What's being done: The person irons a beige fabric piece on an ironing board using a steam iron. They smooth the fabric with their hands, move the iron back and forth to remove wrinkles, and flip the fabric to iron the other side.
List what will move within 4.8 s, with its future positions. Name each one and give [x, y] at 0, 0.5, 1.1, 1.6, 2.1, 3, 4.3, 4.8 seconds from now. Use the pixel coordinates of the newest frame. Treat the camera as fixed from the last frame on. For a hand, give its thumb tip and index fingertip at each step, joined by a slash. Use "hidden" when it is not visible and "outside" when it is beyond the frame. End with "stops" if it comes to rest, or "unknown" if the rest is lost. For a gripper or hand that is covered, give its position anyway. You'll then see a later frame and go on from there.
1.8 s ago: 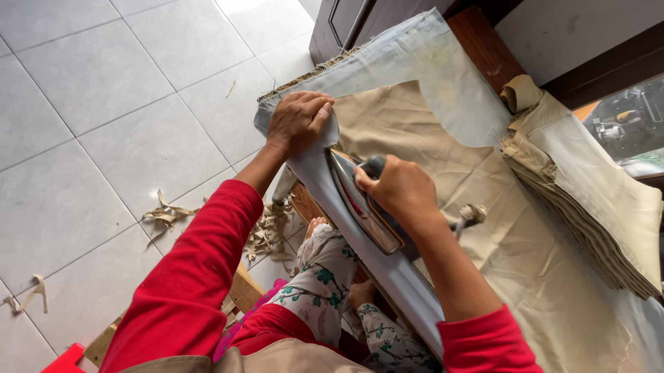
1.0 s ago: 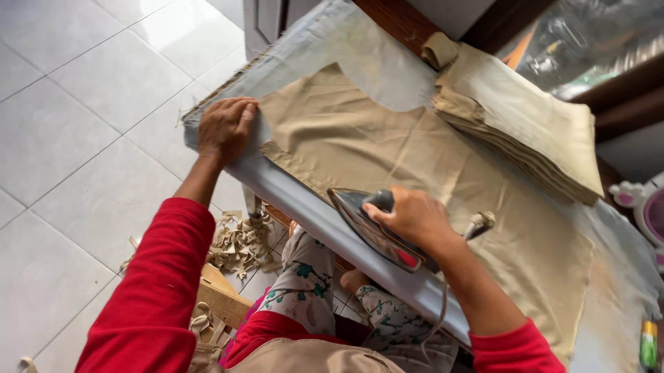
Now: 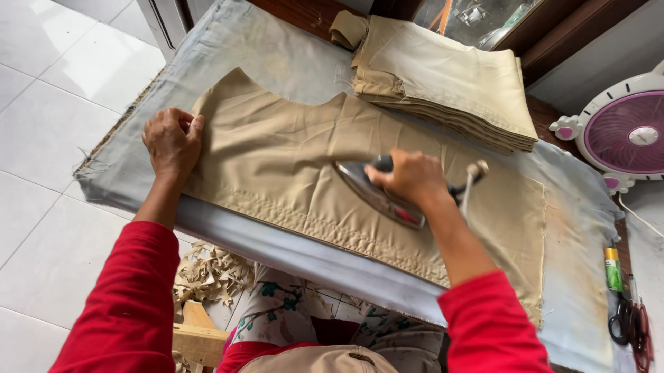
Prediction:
steel clothes iron with dark handle: [386, 190] [371, 232] [328, 167] [322, 226] [533, 279] [453, 243] [464, 303] [542, 330]
beige fabric garment panel: [368, 186] [372, 178] [369, 175] [370, 178] [356, 180] stops
left hand: [206, 121]/[189, 122] [195, 116]/[179, 119] [179, 110]/[175, 111] [190, 103]/[184, 106] unknown
right hand: [367, 181]/[397, 174] [351, 237]/[372, 224] [303, 167]/[333, 152] [298, 213]/[331, 209] [530, 246]/[548, 267] [427, 228]/[453, 232] [439, 298]/[468, 297] [519, 313]/[542, 326]

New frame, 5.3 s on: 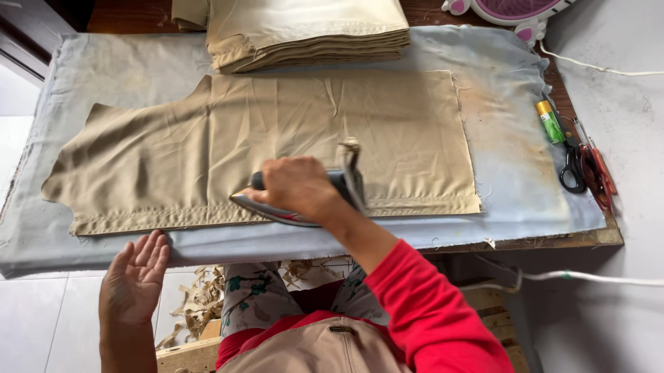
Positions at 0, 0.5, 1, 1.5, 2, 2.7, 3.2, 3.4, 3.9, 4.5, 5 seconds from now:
steel clothes iron with dark handle: [290, 199] [412, 210] [308, 217] [309, 220] [222, 224] [184, 222] [188, 233] [181, 200] [146, 211] [122, 228] [146, 225]
beige fabric garment panel: [280, 145] [276, 152] [274, 146] [284, 143] [279, 138] [275, 137] [271, 134] [268, 127] [240, 129] [260, 148] [260, 148]
left hand: [130, 250]/[146, 243] [124, 223]/[132, 233] [109, 205]/[108, 206] [119, 206]/[119, 204] [92, 204]/[89, 199] [89, 200]/[83, 191] [84, 182]/[88, 189] [79, 182]/[88, 190] [46, 180]/[58, 183] outside/[8, 191] [66, 183]/[73, 182]
right hand: [244, 202]/[275, 190] [383, 206]/[417, 204] [279, 226]/[311, 208] [280, 222]/[315, 207] [190, 226]/[226, 204] [147, 223]/[191, 200] [154, 236]/[194, 212] [149, 199]/[187, 177] [113, 209]/[154, 187] [79, 230]/[126, 202] [101, 230]/[145, 205]

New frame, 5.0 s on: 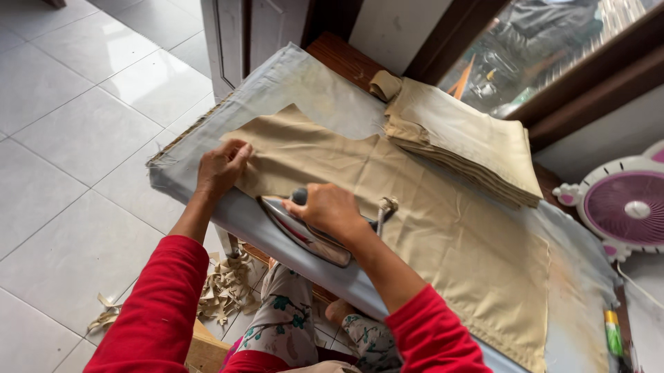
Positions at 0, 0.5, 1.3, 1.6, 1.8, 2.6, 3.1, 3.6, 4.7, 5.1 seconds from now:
steel clothes iron with dark handle: [309, 226] [393, 270] [412, 288] [417, 280] [433, 305] [497, 316] [526, 364] [459, 314] [502, 339] [440, 299]
left hand: [250, 150]/[250, 150] [277, 182]/[279, 179] [307, 219]/[307, 208] [305, 218]/[305, 209] [307, 219]/[307, 210] [305, 219]/[305, 213] [304, 220]/[305, 216] [297, 217]/[298, 213] [382, 264]/[388, 251] [370, 247]/[378, 241]
right hand: [285, 211]/[311, 208] [367, 247]/[392, 252] [394, 267]/[409, 270] [399, 261]/[414, 266] [417, 291]/[433, 295] [488, 294]/[505, 310] [519, 355]/outside [448, 297]/[460, 304] [503, 313]/[511, 333] [436, 273]/[446, 288]

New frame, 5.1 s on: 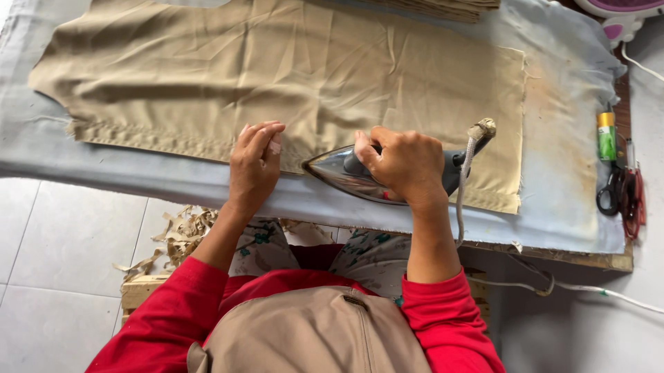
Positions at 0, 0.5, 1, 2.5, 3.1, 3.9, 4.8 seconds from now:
steel clothes iron with dark handle: [373, 174] [429, 195] [270, 161] [120, 133] [177, 153] [315, 130] [434, 160]
left hand: [280, 143]/[286, 132] [283, 146]/[288, 137] [316, 131]/[312, 106] [133, 81]/[143, 69] [210, 114]/[214, 96] [365, 99]/[366, 87] [483, 157]/[487, 136]
right hand: [358, 146]/[381, 158] [430, 163]/[449, 182] unknown

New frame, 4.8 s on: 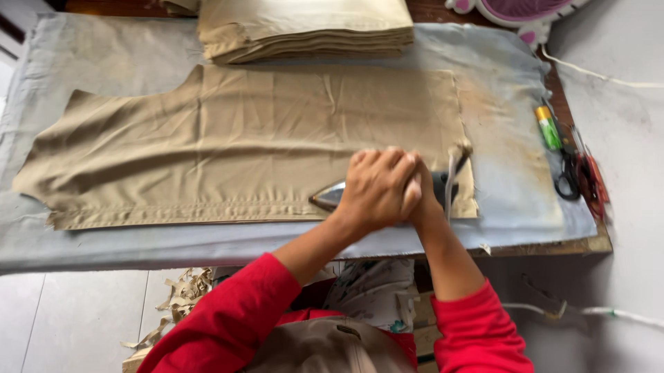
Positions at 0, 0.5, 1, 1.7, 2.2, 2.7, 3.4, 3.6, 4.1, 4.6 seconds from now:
steel clothes iron with dark handle: [376, 197] [420, 202] [439, 206] [327, 177] [248, 160] [278, 217] [238, 217] [201, 226] [146, 221] [122, 224]
beige fabric garment panel: [265, 145] [265, 145] [265, 145] [265, 145] [265, 145] [265, 145] [265, 145] [262, 144] [251, 141] [265, 151]
left hand: [416, 187]/[416, 167] [465, 200]/[469, 173] [385, 199]/[390, 172] [113, 196]/[103, 179] [64, 212]/[56, 204] [69, 211]/[67, 223] [76, 196]/[54, 202] [78, 190]/[56, 181] [49, 188]/[40, 183] outside

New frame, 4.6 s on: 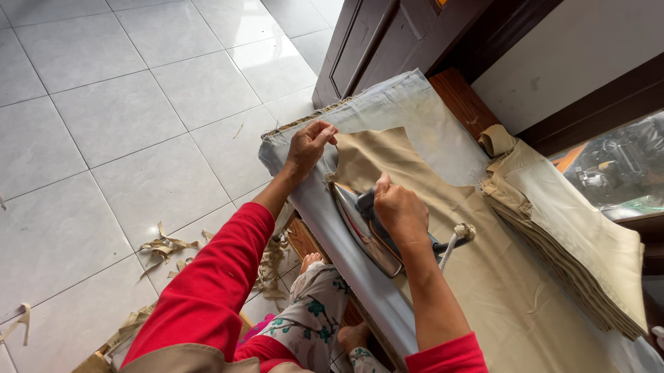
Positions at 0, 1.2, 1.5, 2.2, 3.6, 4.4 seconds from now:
steel clothes iron with dark handle: [371, 225] [402, 270] [417, 296] [469, 350] outside outside
left hand: [336, 132]/[340, 135] [370, 192]/[376, 189] [371, 193]/[377, 189] [414, 260]/[416, 255] [415, 281]/[421, 278] [416, 284]/[420, 280]
right hand: [385, 182]/[386, 208] [418, 229]/[411, 252] [436, 258]/[429, 282] [484, 313]/[470, 333] [513, 349]/[496, 367] outside

